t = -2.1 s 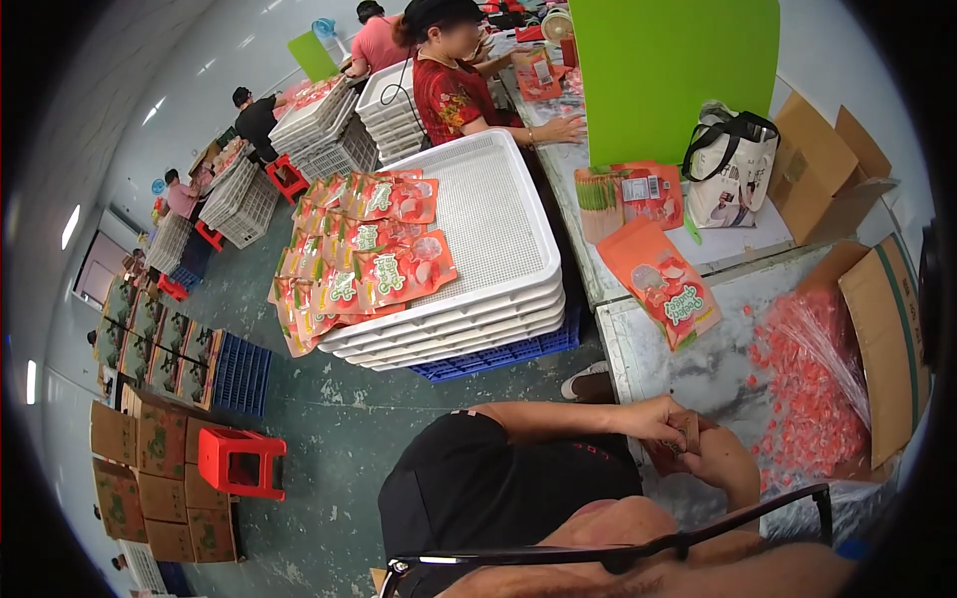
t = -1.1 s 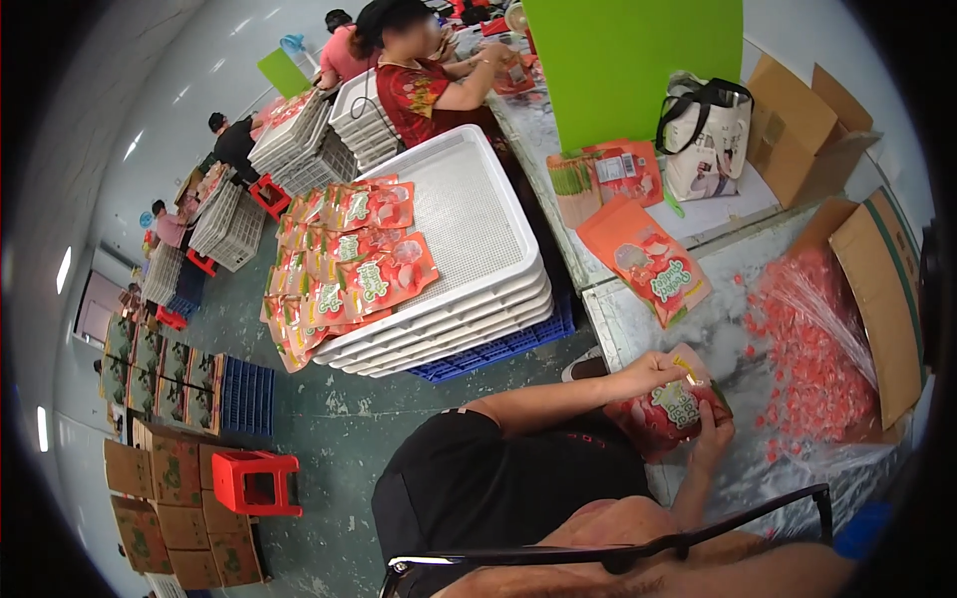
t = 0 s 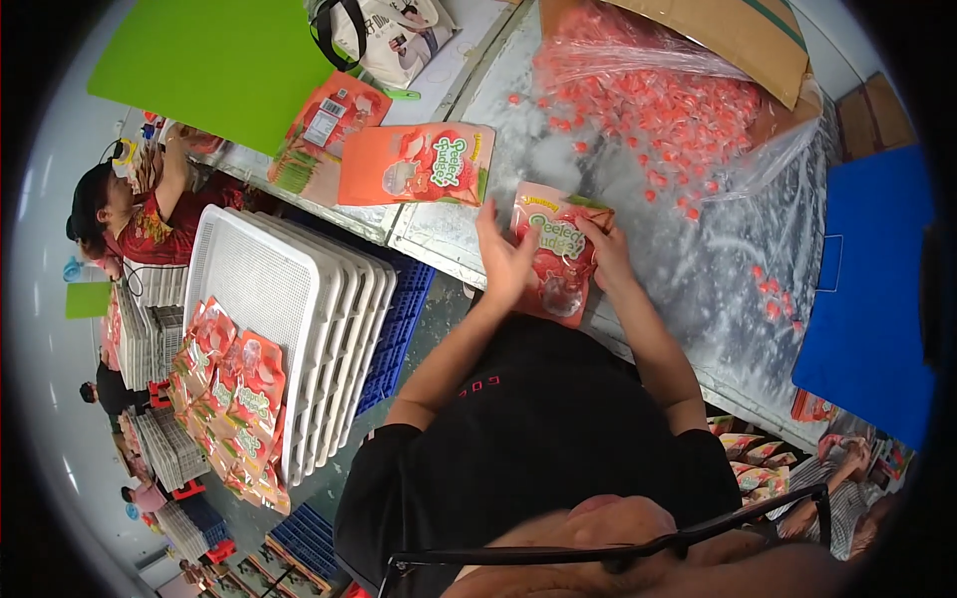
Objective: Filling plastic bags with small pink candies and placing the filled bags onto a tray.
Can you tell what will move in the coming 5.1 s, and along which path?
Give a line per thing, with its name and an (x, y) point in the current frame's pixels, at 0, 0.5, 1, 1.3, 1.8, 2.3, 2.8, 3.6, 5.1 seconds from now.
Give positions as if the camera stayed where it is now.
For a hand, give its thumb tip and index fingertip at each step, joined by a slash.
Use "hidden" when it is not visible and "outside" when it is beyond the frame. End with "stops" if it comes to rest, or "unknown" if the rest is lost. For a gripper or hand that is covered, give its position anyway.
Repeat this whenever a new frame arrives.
pink candy pouch: (556, 254) (542, 264) (482, 261) (364, 251) (234, 353) stops
pink candy pouch: (417, 164) (417, 164) (417, 164) (417, 164) (417, 164) (417, 164) (412, 167) (495, 233) (494, 283)
left hand: (543, 228)/(504, 193) (529, 220)/(537, 221) (437, 224)/(466, 224) (313, 249)/(338, 236) (241, 317)/(211, 324) (252, 290)/(229, 291) (484, 185)/(468, 171) (536, 253)/(525, 259) (490, 307)/(497, 240)
right hand: (580, 219)/(573, 212) (566, 221)/(564, 214) (530, 201)/(515, 196) (526, 193)/(504, 183) (598, 204)/(590, 203) (600, 213)/(593, 213) (654, 173)/(663, 158) (546, 279)/(544, 258) (587, 220)/(595, 189)

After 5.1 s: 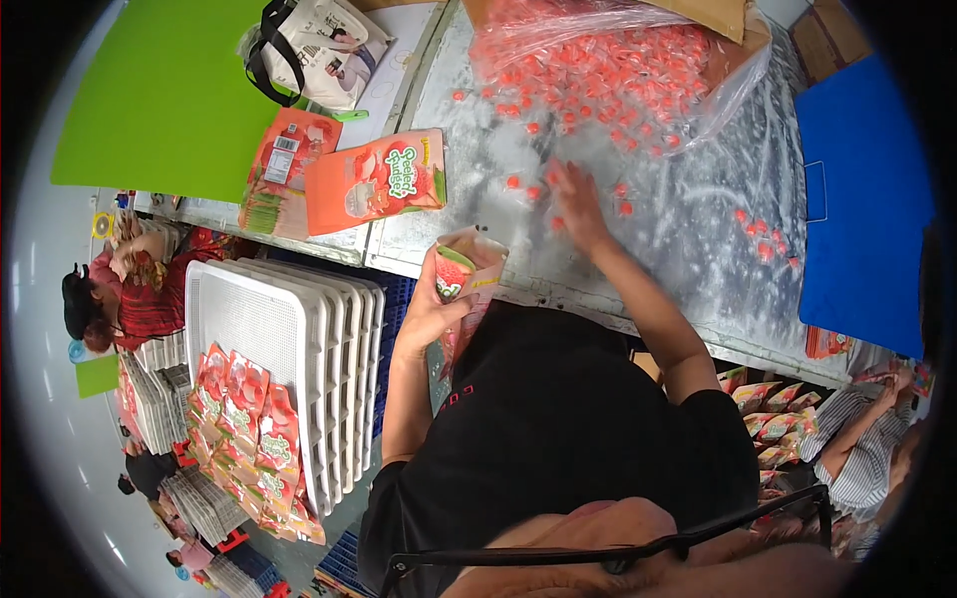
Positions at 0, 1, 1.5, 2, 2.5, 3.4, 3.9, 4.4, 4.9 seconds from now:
pink candy pouch: (467, 280) (452, 266) (459, 261) (474, 251) (484, 251) (468, 248) (464, 244) stops
handful of pink candies: (535, 191) (516, 197) (531, 201) (513, 215) hidden hidden hidden hidden hidden
left hand: (468, 303)/(461, 237) (462, 294)/(437, 232) (481, 283)/(464, 221) (502, 271)/(474, 213) (502, 266)/(460, 210) (486, 265)/(439, 217) (485, 263)/(438, 218) (483, 264)/(431, 221) (481, 260)/(429, 220)
right hand: (551, 197)/(553, 165) (511, 229)/(503, 198) (529, 187)/(522, 185) (503, 211)/(500, 198) (507, 238)/(482, 210) (642, 162)/(633, 148) (644, 191)/(635, 182) (657, 169)/(662, 150) (587, 255)/(597, 203)

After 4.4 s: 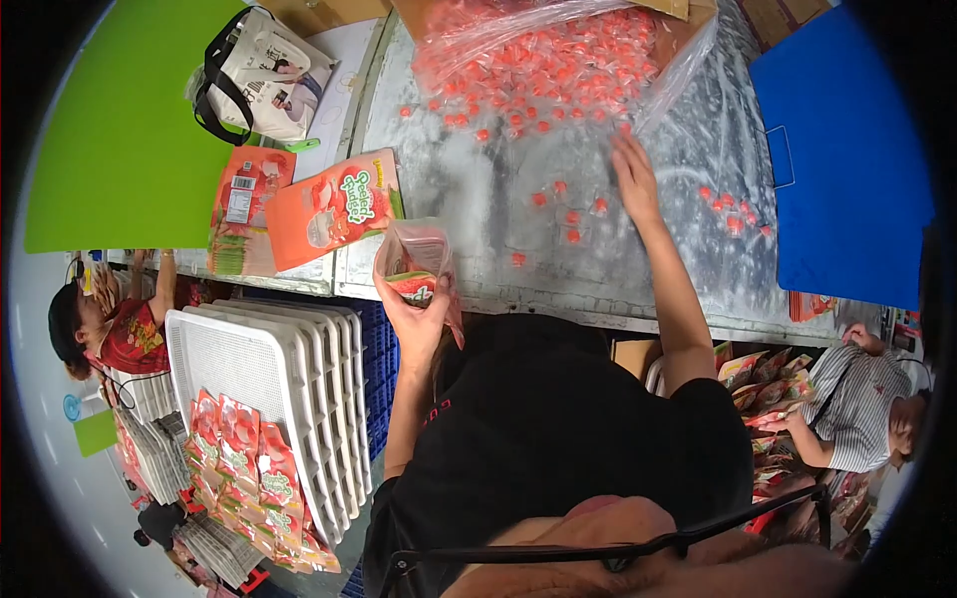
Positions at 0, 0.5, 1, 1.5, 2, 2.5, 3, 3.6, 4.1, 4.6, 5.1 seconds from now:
pink candy pouch: (417, 266) (416, 267) (429, 267) (473, 262) (424, 261) (425, 267) (425, 270) (435, 267) (487, 252) (495, 249) (460, 247)
handful of pink candies: (559, 218) (558, 226) (529, 257) (500, 225) hidden hidden hidden hidden hidden hidden hidden
handful of pink candies: hidden hidden hidden hidden (495, 133) (523, 176) (526, 191) (541, 210) (535, 198) (496, 186) hidden
left hand: (446, 279)/(389, 245) (444, 277)/(386, 244) (449, 282)/(395, 239) (496, 282)/(444, 229) (452, 276)/(391, 245) (451, 282)/(392, 246) (453, 285)/(394, 249) (459, 284)/(402, 242) (510, 279)/(462, 224) (522, 268)/(473, 212) (512, 278)/(395, 235)
right hand: (612, 157)/(616, 137) (551, 254)/(555, 201) (521, 270)/(515, 255) (504, 204)/(484, 197) (477, 158)/(484, 129) (547, 164)/(535, 146) (549, 187)/(534, 166) (530, 225)/(524, 205) (546, 160)/(532, 174) (474, 166)/(470, 159) (511, 261)/(496, 253)

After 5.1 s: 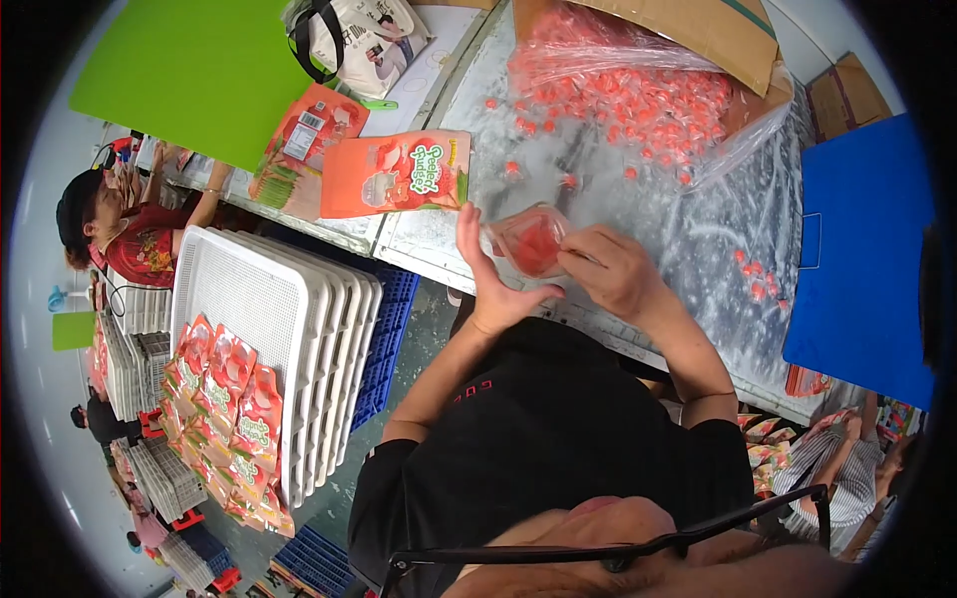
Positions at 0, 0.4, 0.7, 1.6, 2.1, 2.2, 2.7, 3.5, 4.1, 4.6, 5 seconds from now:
pink candy pouch: (531, 241) (534, 247) (539, 249) (528, 265) (535, 255) (532, 256) (535, 255) (519, 260) (405, 271) (198, 343) (188, 378)
left hand: (562, 285)/(470, 211) (535, 285)/(519, 202) (551, 288)/(549, 226) (518, 240)/(524, 231) (507, 215)/(515, 213) (504, 214)/(512, 214) (557, 259)/(527, 210) (509, 218)/(512, 214) (358, 234)/(375, 227) (216, 308)/(187, 314) (212, 355)/(191, 359)
right hand: (573, 268)/(565, 255) (582, 270)/(575, 255) (562, 284)/(561, 276) (559, 228)/(557, 223) (547, 226)/(541, 217) (547, 221)/(541, 213) (551, 218)/(544, 212) (541, 219)/(538, 212) (501, 198)/(487, 190) (569, 204)/(563, 202) (580, 213)/(575, 213)

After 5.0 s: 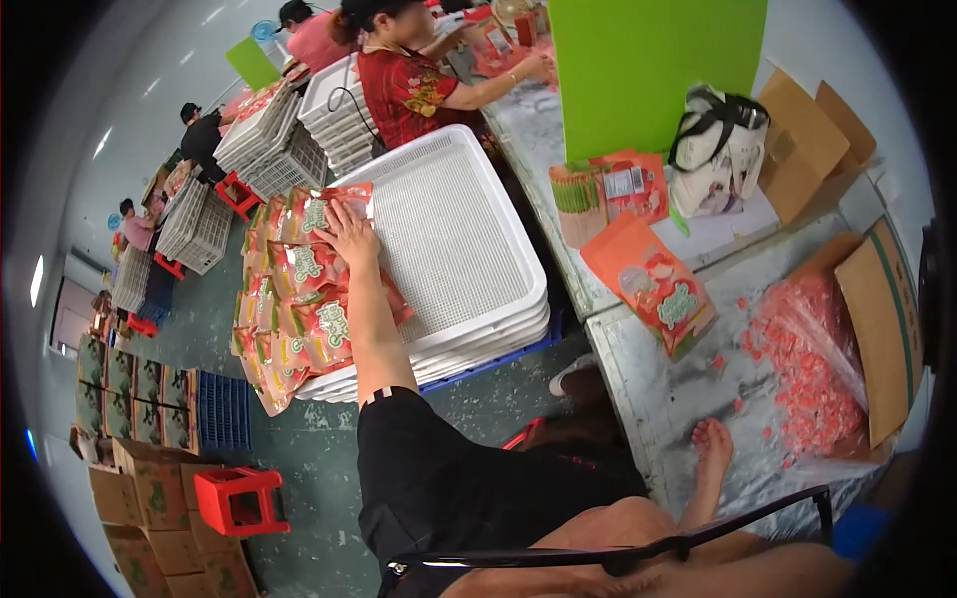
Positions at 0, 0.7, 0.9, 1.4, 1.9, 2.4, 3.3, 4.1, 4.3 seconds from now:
pink candy pouch: (329, 214) (392, 213) stops
pink candy pouch: (650, 284) (650, 284) (650, 284) (652, 278) (649, 277) (664, 320) (655, 404) (652, 443) (647, 449)
left hand: (362, 221)/(342, 203) (635, 283)/(635, 263) (675, 339)/(672, 316) (668, 334)/(670, 312) (667, 328)/(657, 328) (671, 352)/(660, 352) (650, 409)/(642, 413) (614, 466)/(660, 430) (607, 474)/(651, 439)
right hand: (712, 421)/(708, 418) (798, 400)/(811, 400) (770, 397)/(789, 392) (699, 428)/(726, 413) (680, 358)/(702, 333) (716, 430)/(722, 407) (620, 438)/(635, 426) (629, 471)/(632, 454) (625, 478)/(628, 460)

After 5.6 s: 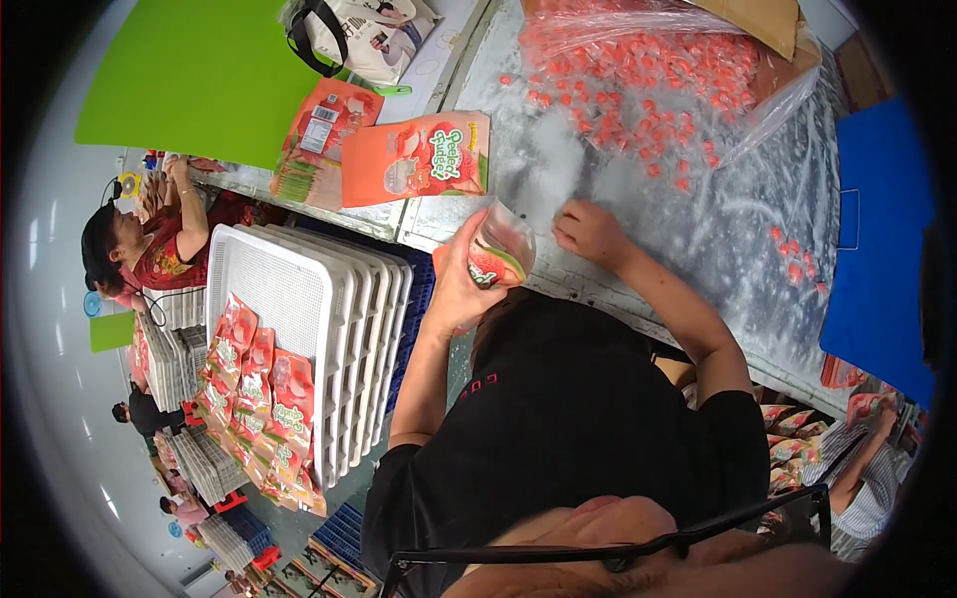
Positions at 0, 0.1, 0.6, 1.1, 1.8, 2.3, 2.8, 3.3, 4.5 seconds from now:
pink candy pouch: (492, 251) (490, 250) (523, 248) (532, 236) (522, 243) (520, 240) (536, 242) (543, 250) (536, 241)
handful of pink candies: (568, 226) (571, 222) (547, 220) hidden hidden hidden hidden hidden hidden
handful of pink candies: hidden hidden hidden (640, 148) (612, 195) (612, 195) (636, 220) (583, 232) hidden
left hand: (506, 284)/(481, 212) (507, 280)/(486, 209) (556, 270)/(526, 200) (551, 264)/(498, 195) (539, 265)/(495, 198) (537, 264)/(494, 198) (543, 269)/(510, 198) (564, 279)/(554, 208) (551, 263)/(511, 196)
right hand: (559, 234)/(559, 225) (561, 227)/(563, 220) (538, 212)/(539, 206) (628, 149)/(637, 128) (642, 204)/(646, 169) (640, 191)/(643, 159) (629, 220)/(632, 205) (577, 237)/(572, 217) (688, 177)/(679, 154)

